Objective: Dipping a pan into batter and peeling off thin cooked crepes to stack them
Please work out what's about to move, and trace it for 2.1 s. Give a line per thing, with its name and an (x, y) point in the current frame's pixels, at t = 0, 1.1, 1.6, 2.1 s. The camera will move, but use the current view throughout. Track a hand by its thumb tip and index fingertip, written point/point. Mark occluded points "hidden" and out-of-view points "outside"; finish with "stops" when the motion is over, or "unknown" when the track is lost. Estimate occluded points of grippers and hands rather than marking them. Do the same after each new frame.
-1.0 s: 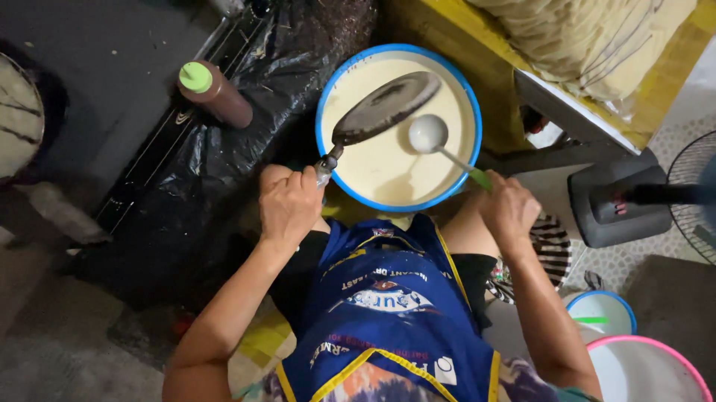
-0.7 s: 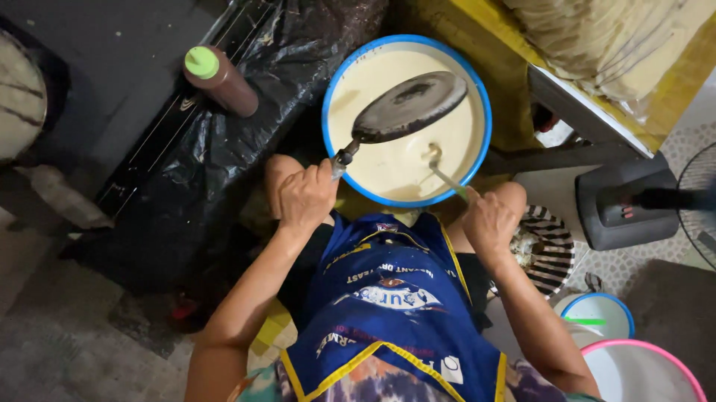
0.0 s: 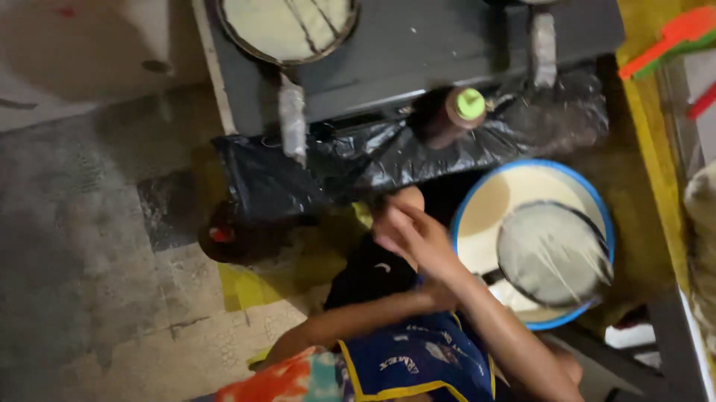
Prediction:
black crepe pan with wrapped handle: (550, 255) (334, 35) hidden hidden
black crepe pan with wrapped handle: (288, 22) outside outside outside
left hand: (428, 245)/(418, 223) (362, 78)/(359, 65) unknown
right hand: (399, 213)/(403, 203) outside/(702, 395) outside outside

